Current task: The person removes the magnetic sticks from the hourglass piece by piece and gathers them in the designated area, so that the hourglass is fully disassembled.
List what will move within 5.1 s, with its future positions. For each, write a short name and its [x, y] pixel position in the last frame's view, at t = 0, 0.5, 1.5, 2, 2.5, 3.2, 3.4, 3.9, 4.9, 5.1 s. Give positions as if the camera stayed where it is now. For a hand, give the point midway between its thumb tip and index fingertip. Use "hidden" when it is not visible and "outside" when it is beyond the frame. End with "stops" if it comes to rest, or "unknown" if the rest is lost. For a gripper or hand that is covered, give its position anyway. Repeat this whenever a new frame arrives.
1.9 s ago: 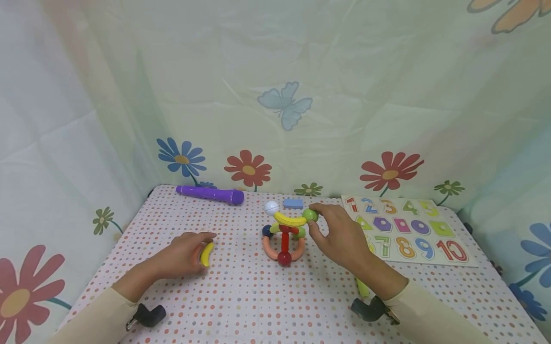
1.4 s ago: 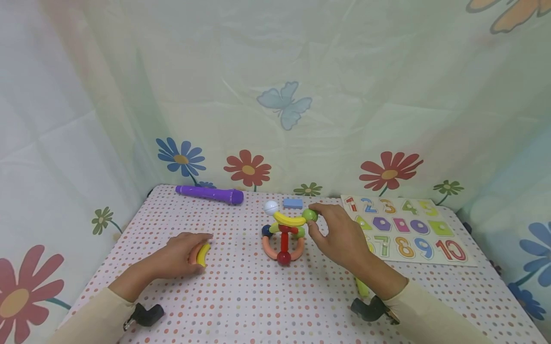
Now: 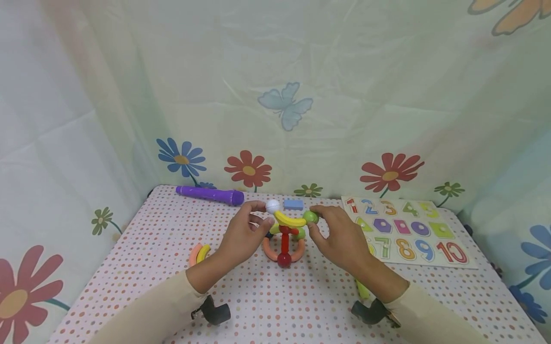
yellow curved magnetic stick: [289, 221] [283, 218] [278, 201] [280, 201] [282, 200] stops
white magnetic ball: [273, 205] [274, 199] [293, 194] [298, 196] [298, 196] [300, 197] stops
green magnetic ball: [311, 217] [303, 224] [284, 222] stops
left hand: [282, 213] [285, 205] [296, 201] [297, 202] [299, 208] stops
right hand: [323, 217] [315, 224] [303, 218] [309, 195] [308, 196] [310, 198] stops

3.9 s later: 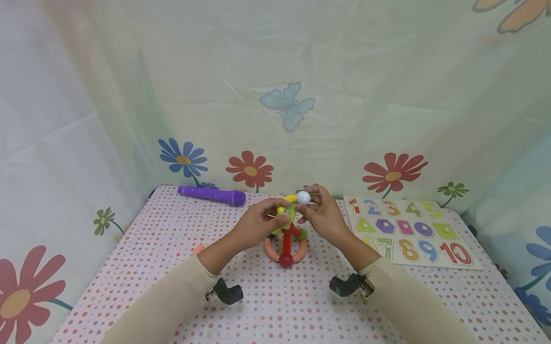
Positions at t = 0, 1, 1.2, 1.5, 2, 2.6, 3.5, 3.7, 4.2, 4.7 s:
white magnetic ball: [303, 198] [305, 199] [305, 199] [309, 196] [323, 198] [344, 206] [344, 219] stops
right hand: [312, 200] [315, 201] [315, 201] [319, 197] [334, 200] [356, 207] [357, 219] [356, 220] [354, 210] [308, 222]

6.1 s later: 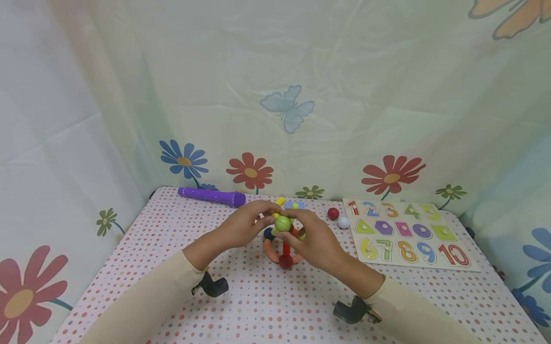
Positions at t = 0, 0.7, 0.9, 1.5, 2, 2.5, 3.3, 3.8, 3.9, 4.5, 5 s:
yellow curved magnetic stick: [278, 206] [261, 212] [253, 217] [235, 246] [223, 254] [213, 258] stops
left hand: [290, 218] [274, 222] [267, 229] [250, 257] [240, 256] [230, 256] [226, 259] [249, 245] [259, 242] [296, 231] [296, 230]

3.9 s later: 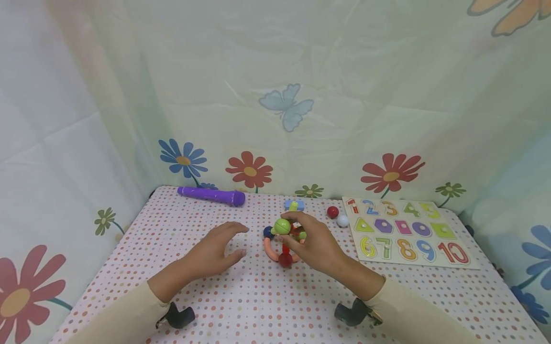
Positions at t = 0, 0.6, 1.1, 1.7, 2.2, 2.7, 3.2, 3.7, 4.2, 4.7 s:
green magnetic ball: [282, 226] [284, 225] [283, 225] [290, 220] [314, 210] [318, 208] [312, 211] [310, 213] stops
left hand: [259, 241] [295, 229] [296, 229] [298, 227] stops
right hand: [293, 229] [294, 228] [293, 228] [300, 221] [324, 211] [331, 208] [325, 210] [324, 211] [323, 212] [314, 207]

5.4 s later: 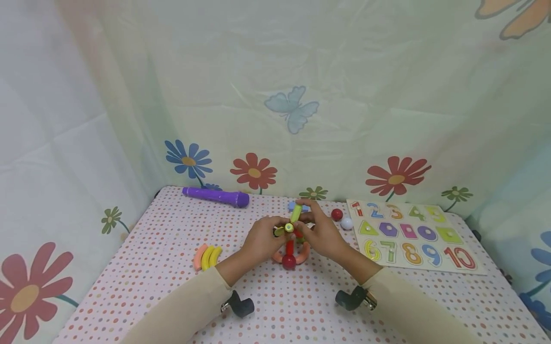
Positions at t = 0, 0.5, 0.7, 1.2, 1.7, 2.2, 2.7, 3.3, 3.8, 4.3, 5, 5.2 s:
lime green straight magnetic stick: [296, 214] [298, 213] [307, 211] [332, 224] [354, 240] [372, 263] [379, 284] [377, 291] stops
right hand: [308, 214] [311, 211] [318, 211] [342, 225] [364, 241] [380, 265] [388, 285] [385, 294] [383, 284] [352, 243] [309, 231] [301, 231]

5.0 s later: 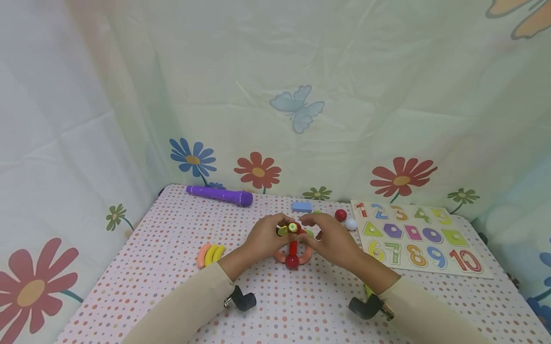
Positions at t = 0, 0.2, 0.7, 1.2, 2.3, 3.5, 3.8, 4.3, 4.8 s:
lime green straight magnetic stick: [293, 227] [293, 228] [298, 220] [301, 216] [332, 225] [359, 279] [362, 288] stops
right hand: [312, 231] [305, 231] [308, 226] [311, 220] [340, 227] [365, 281] [368, 292] [369, 297] [367, 292]

